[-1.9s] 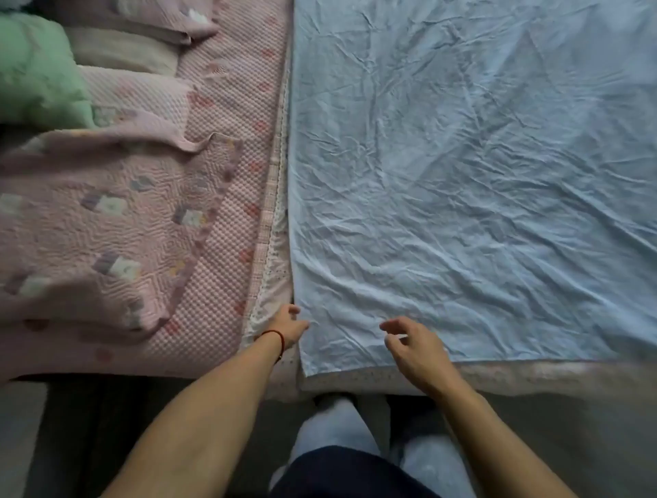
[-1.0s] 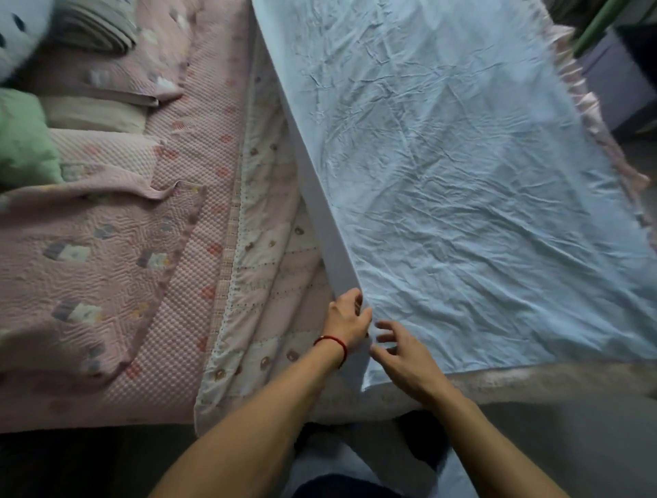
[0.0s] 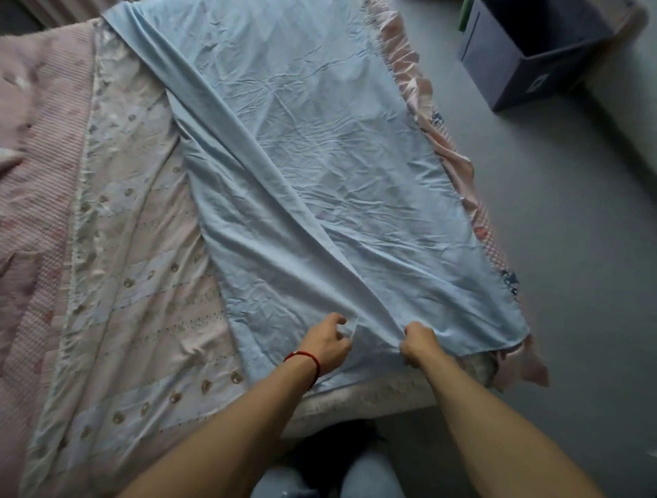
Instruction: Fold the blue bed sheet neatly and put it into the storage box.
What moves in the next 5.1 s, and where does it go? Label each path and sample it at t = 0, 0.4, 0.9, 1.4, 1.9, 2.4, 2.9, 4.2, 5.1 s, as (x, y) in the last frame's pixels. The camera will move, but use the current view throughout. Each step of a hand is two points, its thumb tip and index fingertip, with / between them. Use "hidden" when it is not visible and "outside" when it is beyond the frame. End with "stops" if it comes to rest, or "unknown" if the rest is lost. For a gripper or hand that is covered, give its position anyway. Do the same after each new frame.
light blue bed sheet: (308, 164) (272, 166) (272, 166) (272, 166) (272, 166) (272, 166) (272, 166) outside (294, 173)
left hand: (346, 339)/(344, 320) (401, 297)/(402, 273) outside/(653, 140) (654, 13)/outside outside outside outside outside outside
right hand: (401, 346)/(403, 344) (458, 311)/(447, 309) outside outside outside outside outside outside outside

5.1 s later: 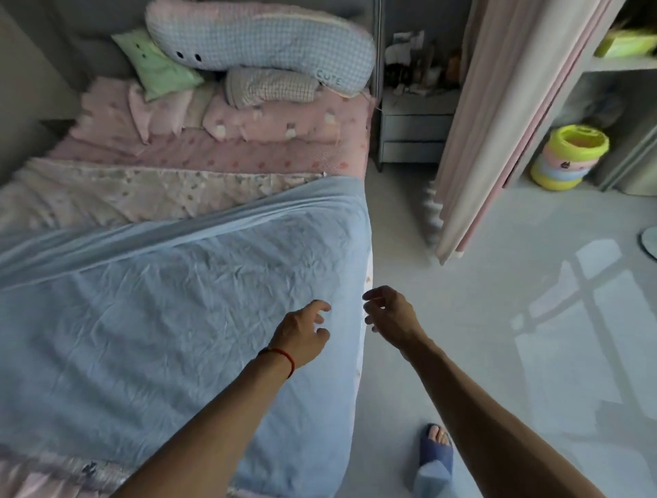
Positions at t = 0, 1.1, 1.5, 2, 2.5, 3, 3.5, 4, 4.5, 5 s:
light blue bed sheet: (164, 334) (164, 334) (257, 220) (252, 206) (205, 250) (190, 305) (198, 350) (232, 356) (229, 369) (216, 372)
left hand: (324, 327)/(329, 307) (329, 201)/(329, 198) (319, 189)/(317, 189) (319, 186)/(317, 198) (312, 246)/(315, 253) (304, 338)/(307, 346) (297, 416)/(299, 425) (273, 415)/(279, 418) (262, 473)/(261, 477) (257, 481)/(258, 488)
right hand: (372, 309)/(365, 302) (357, 190)/(354, 195) (337, 178)/(332, 173) (349, 192)/(353, 193) (369, 252)/(374, 249) (371, 348)/(375, 345) (367, 446)/(362, 435) (339, 427)/(337, 435) (350, 476)/(360, 478) (345, 497)/outside

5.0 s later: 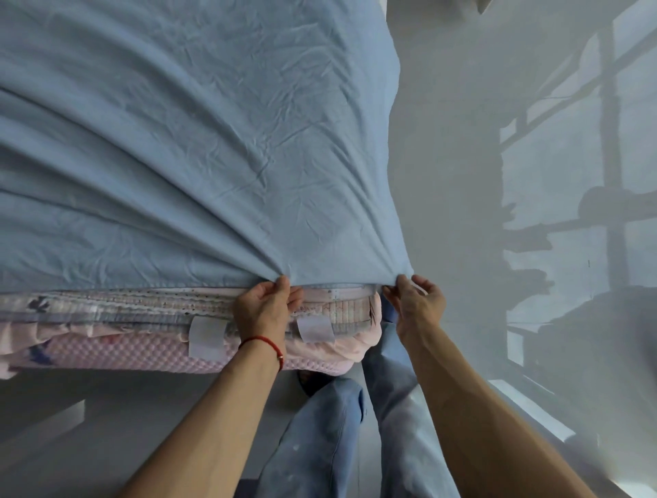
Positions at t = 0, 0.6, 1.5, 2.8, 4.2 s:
light blue bed sheet: (174, 144) (125, 145) (75, 144) (23, 127) outside
left hand: (285, 278)/(290, 284) (243, 255)/(249, 266) (194, 253)/(193, 261) (83, 181)/(112, 193) outside
right hand: (398, 280)/(409, 280) (316, 287)/(319, 254) (251, 265)/(231, 231) (255, 258)/(237, 231) (88, 271)/(95, 280)

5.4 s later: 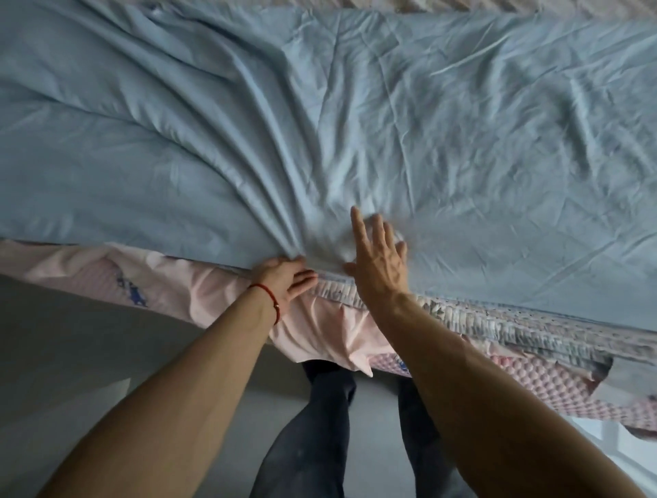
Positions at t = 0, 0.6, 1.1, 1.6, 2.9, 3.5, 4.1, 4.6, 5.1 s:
light blue bed sheet: (328, 144) (290, 139) (293, 134) (262, 141) (209, 140) (181, 135) (124, 128) (119, 121) (123, 121)
left hand: (307, 258)/(305, 261) (264, 187)/(270, 194) (230, 146)/(236, 156) (194, 207)/(190, 203) (130, 232)/(138, 237) (104, 217)/(105, 218) (43, 217)/(36, 210) (11, 199)/(29, 165) outside/(38, 166)
right hand: (346, 266)/(356, 208) (357, 261)/(357, 217) (364, 252)/(364, 220) (347, 265)/(357, 222) (225, 245)/(229, 258) (174, 231)/(206, 244) (79, 195)/(85, 156) (109, 205)/(122, 168) (112, 222)/(132, 187)

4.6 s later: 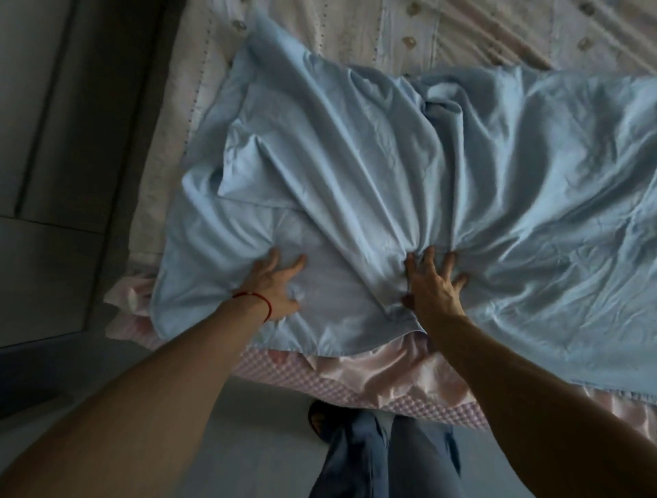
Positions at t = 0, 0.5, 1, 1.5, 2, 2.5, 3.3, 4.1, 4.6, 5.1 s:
light blue bed sheet: (441, 211) (440, 205) (408, 205) (381, 222) (383, 203) (341, 178) (321, 169) (305, 185) (285, 165) (280, 158)
left hand: (299, 302)/(302, 256) (286, 296)/(311, 256) (250, 171)/(278, 157) (241, 198)/(285, 177) (231, 190)/(288, 177) (236, 107)/(259, 115) (227, 92)/(261, 89) (236, 71)/(255, 78) (200, 57)/(211, 61) (187, 44)/(194, 52)
right hand: (406, 303)/(412, 256) (412, 323)/(419, 277) (273, 251)/(304, 222) (255, 236)/(293, 218) (262, 232)/(296, 217) (245, 177)/(252, 199) (166, 303)/(165, 305) (182, 329)/(172, 331) (167, 308)/(173, 323) (168, 328)/(163, 324)

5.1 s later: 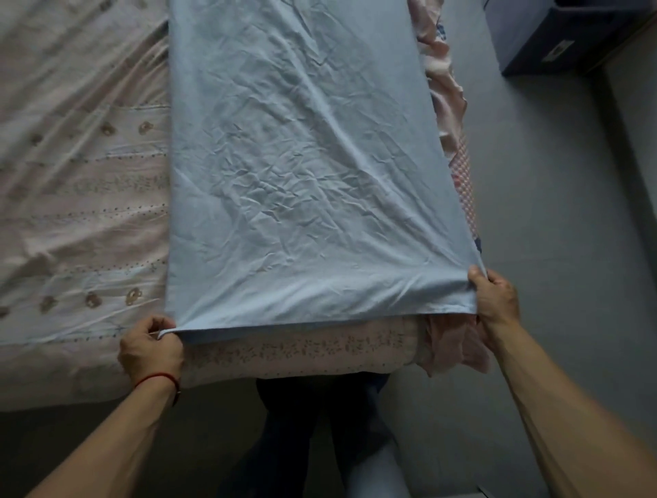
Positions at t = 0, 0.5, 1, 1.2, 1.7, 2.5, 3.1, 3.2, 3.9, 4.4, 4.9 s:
light blue bed sheet: (313, 139) (308, 136) (280, 15) outside outside (299, 28) (304, 53) (301, 52) (302, 53) (295, 46) (291, 28)
left hand: (166, 340)/(177, 327) (164, 350)/(177, 331) (138, 349)/(145, 335) (109, 344)/(121, 331) (69, 307)/(81, 289) (164, 110)/(170, 132) (171, 129)/(177, 141) (167, 146)/(176, 166) (213, 163)/(201, 136) (217, 166)/(200, 134) (173, 210)/(184, 191)
right hand: (471, 266)/(466, 283) (456, 278)/(461, 287) (485, 270)/(486, 284) (506, 260)/(508, 281) (518, 231)/(534, 223) (432, 118)/(422, 119) (424, 113)/(432, 126) (427, 120)/(436, 131) (377, 136)/(384, 108) (372, 149)/(377, 117) (433, 185)/(421, 164)

